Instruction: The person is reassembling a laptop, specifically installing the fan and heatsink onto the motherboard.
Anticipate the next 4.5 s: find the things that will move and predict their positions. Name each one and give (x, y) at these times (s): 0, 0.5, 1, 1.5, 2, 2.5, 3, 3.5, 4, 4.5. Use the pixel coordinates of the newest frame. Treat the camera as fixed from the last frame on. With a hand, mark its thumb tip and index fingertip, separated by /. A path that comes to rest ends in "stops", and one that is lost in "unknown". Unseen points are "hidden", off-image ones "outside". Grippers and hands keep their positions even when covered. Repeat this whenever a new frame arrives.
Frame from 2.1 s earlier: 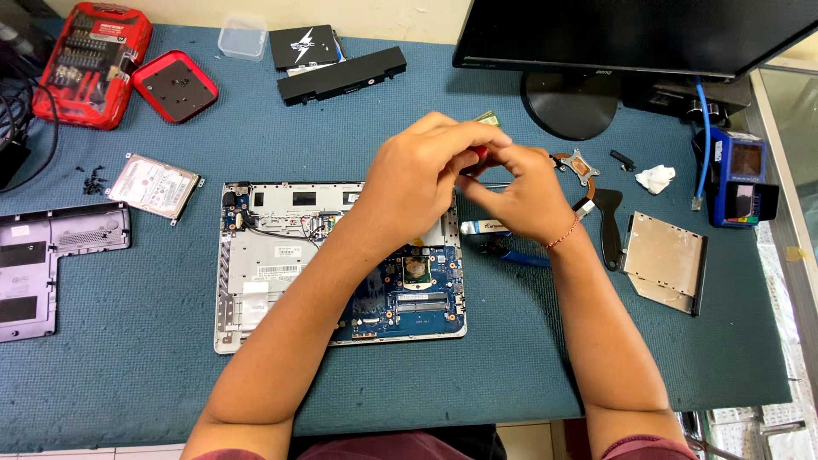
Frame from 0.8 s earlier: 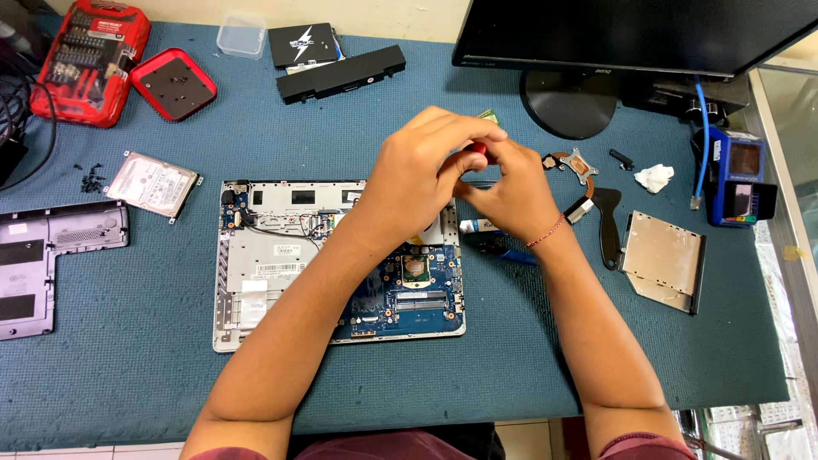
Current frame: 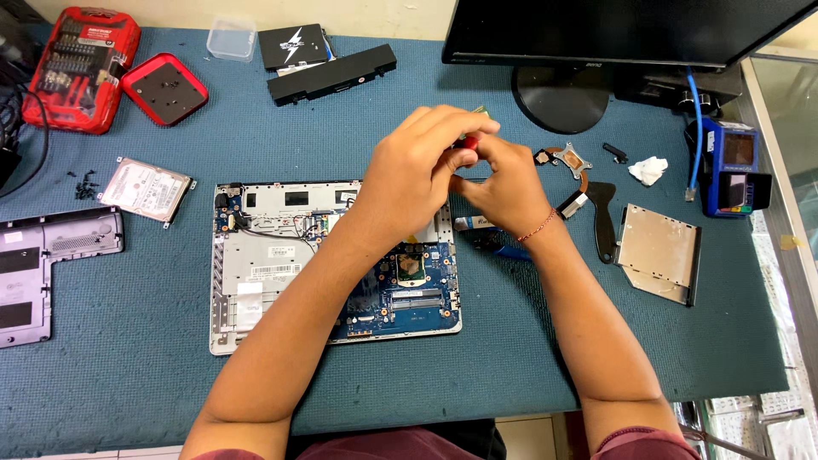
red and black screwdriver: (467, 147) (468, 159) (457, 130) (504, 157) (509, 145) (497, 130) (391, 143) (335, 209) (369, 259) (378, 259)
copper heatsink with heat pipe: (583, 175) (583, 175) (583, 175) (583, 175) (578, 172) (597, 160) (511, 160) (410, 247) (404, 268) (407, 266)
left hand: (477, 148)/(492, 125) (465, 146)/(502, 138) (429, 106)/(441, 86) (471, 167)/(491, 143) (476, 163)/(494, 138) (464, 149)/(478, 115) (363, 173)/(390, 141) (358, 228)/(341, 223) (392, 282)/(366, 267) (400, 276)/(377, 273)
right hand: (446, 173)/(465, 164) (448, 175)/(462, 164) (465, 160)/(471, 155) (573, 162)/(596, 119) (566, 184)/(595, 177) (599, 169)/(595, 163) (520, 173)/(517, 164) (448, 239)/(439, 245) (435, 254)/(428, 264) (434, 261)/(428, 260)

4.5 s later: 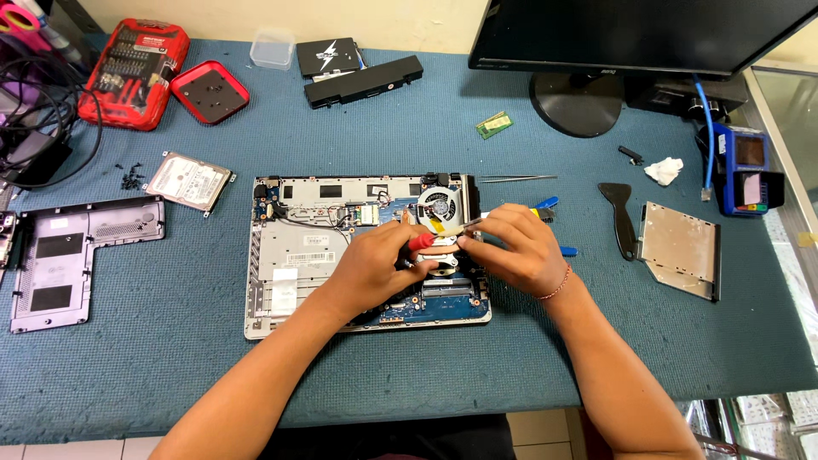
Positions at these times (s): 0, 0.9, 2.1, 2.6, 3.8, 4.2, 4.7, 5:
red and black screwdriver: (417, 243) (436, 249) (440, 251) (440, 252) (441, 243) stops
copper heatsink with heat pipe: (445, 249) (458, 256) stops
left hand: (437, 260)/(416, 256) (442, 269)/(430, 256) (443, 273)/(432, 257) (441, 274)/(432, 257) (447, 274)/(429, 258) (443, 276)/(431, 259) (439, 273)/(427, 257) (437, 269)/(423, 254)
right hand: (471, 245)/(465, 244) (481, 241)/(473, 213) (477, 238)/(474, 211) (473, 237)/(474, 207) (479, 236)/(472, 213) (480, 230)/(474, 213) stops

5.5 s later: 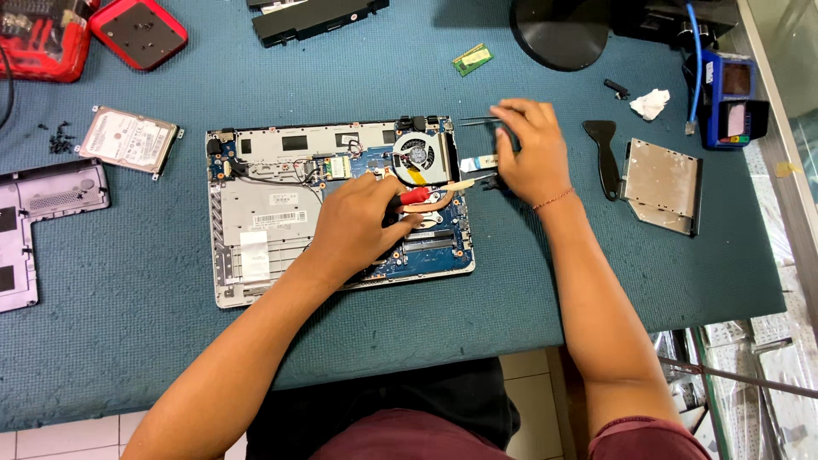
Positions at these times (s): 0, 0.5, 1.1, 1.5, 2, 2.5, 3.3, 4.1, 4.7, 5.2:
red and black screwdriver: (410, 197) (414, 197) (411, 194) (412, 192) (410, 194) (413, 192) (413, 192) (405, 187) (403, 184) (394, 179)
metal tweezers: (491, 120) (476, 128) (467, 166) (471, 188) (470, 195) (464, 193) (454, 196) (454, 178) (464, 140) (472, 145)
left hand: (413, 220)/(396, 207) (415, 223)/(399, 206) (416, 216)/(401, 203) (415, 214)/(402, 201) (414, 215)/(402, 201) (413, 215)/(401, 200) (413, 214)/(400, 203) (410, 209)/(394, 197) (410, 210)/(392, 199) (405, 204)/(384, 197)
right hand: (501, 128)/(492, 113) (484, 133)/(479, 127) (482, 185)/(472, 159) (471, 201)/(458, 181) (471, 209)/(461, 183) (467, 210)/(457, 178) (453, 206)/(446, 181) (458, 186)/(455, 179) (480, 158)/(470, 144) (480, 155)/(471, 142)

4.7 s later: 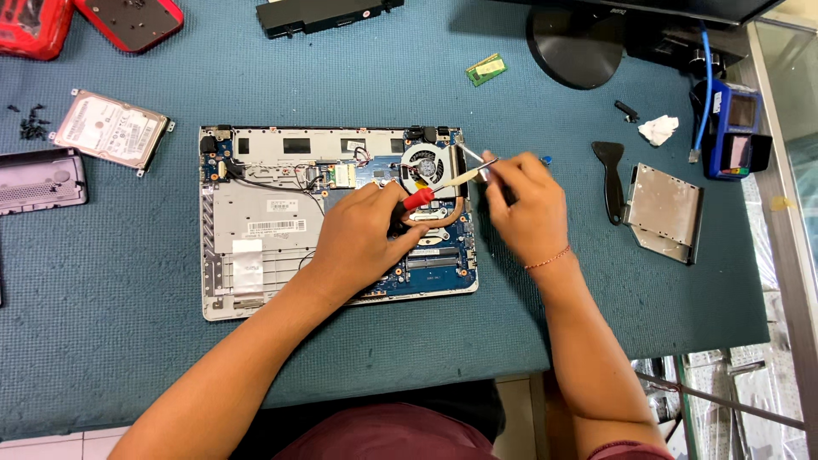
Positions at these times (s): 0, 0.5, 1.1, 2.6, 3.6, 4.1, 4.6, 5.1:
red and black screwdriver: (414, 201) (406, 195) (394, 185) (393, 187) (554, 144) (524, 143) (513, 177) (506, 177)
metal tweezers: (481, 160) (489, 166) (513, 145) stops
left hand: (420, 228)/(402, 216) (415, 223)/(395, 214) (405, 220)/(383, 202) (402, 212)/(378, 201) (384, 219)/(385, 201) (412, 274)/(411, 228) (431, 276)/(424, 231) (429, 279)/(423, 232)
right hand: (493, 176)/(484, 162) (494, 174)/(486, 160) (525, 172)/(509, 147) (455, 205)/(463, 174) (507, 144)/(527, 118) (514, 154)/(504, 139) (492, 193)/(489, 176) (486, 193)/(486, 178)

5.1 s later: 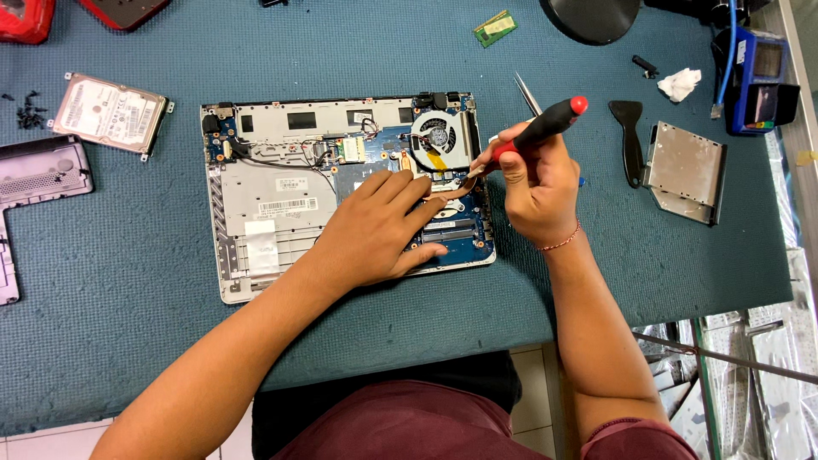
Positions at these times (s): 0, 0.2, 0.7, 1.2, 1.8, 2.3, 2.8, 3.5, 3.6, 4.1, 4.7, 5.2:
red and black screwdriver: (527, 138) (524, 139) (507, 137) (519, 137) (516, 134) (520, 129) (514, 133) (508, 157) (512, 129) (513, 145) (514, 126) (513, 138)
copper heatsink with heat pipe: (455, 194) (455, 195) (465, 216) stops
left hand: (449, 249)/(440, 202) (450, 251)/(439, 203) (485, 182)/(480, 130) (552, 142)/(544, 126) (523, 107)/(570, 107) (551, 130)/(566, 118) (559, 149)/(579, 107) (544, 121)/(577, 90) (551, 145)/(573, 93) (504, 135)/(581, 113) (545, 132)/(583, 119) (570, 156)/(579, 111)
right hand: (506, 155)/(505, 140) (502, 156)/(502, 142) (480, 167)/(493, 149) (493, 164)/(522, 174) (488, 158)/(493, 153) (486, 159)/(504, 150) (484, 154)/(491, 148) (485, 157)/(499, 156) (482, 158)/(491, 158) (495, 164)/(497, 156) (475, 164)/(494, 129) (482, 166)/(483, 156)

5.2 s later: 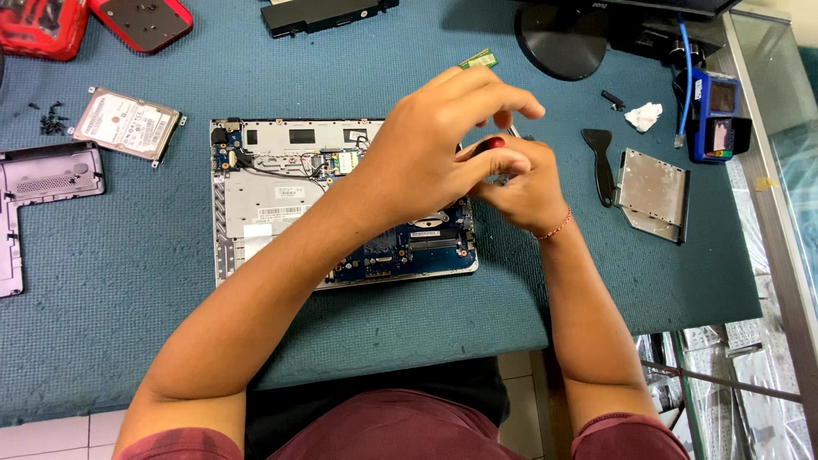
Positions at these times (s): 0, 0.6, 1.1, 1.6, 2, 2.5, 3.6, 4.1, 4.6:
red and black screwdriver: (486, 148) (480, 159) (450, 179) (449, 180) (447, 182) (444, 199) (445, 190) (457, 183) (448, 191)
left hand: (530, 159)/(534, 121) (491, 137)/(515, 128) (462, 152)/(493, 146) (457, 153)/(489, 152) (451, 153)/(489, 155) (449, 168)/(496, 179) (450, 173)/(466, 186) (468, 190)/(468, 187) (432, 183)/(484, 181)
right hand: (463, 176)/(463, 167) (464, 173)/(474, 173) (440, 192)/(442, 194) (442, 193)/(446, 191) (439, 196)/(440, 195) (423, 217)/(435, 191) (441, 199)/(436, 202) (411, 218)/(430, 205) (427, 204)/(437, 199)

